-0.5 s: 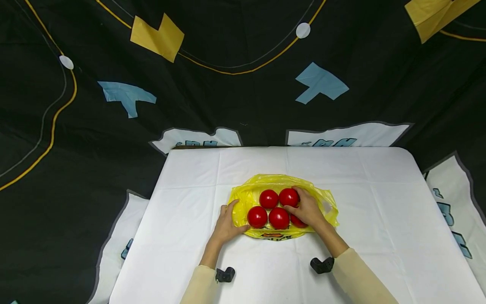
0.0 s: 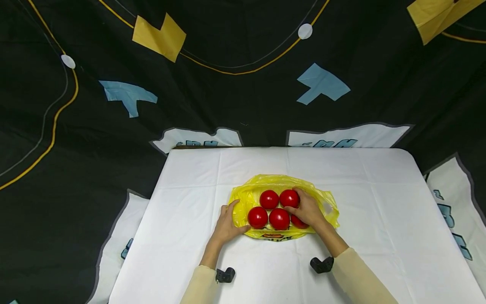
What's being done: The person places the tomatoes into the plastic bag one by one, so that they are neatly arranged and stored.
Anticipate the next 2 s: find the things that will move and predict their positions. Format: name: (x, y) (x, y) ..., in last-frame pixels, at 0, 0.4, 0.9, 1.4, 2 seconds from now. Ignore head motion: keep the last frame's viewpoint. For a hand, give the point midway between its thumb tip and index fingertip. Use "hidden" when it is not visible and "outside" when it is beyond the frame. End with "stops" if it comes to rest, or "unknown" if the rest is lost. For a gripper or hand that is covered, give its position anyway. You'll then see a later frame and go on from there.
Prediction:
right hand: (283, 197) (283, 197) (284, 197) (290, 198) (292, 204)

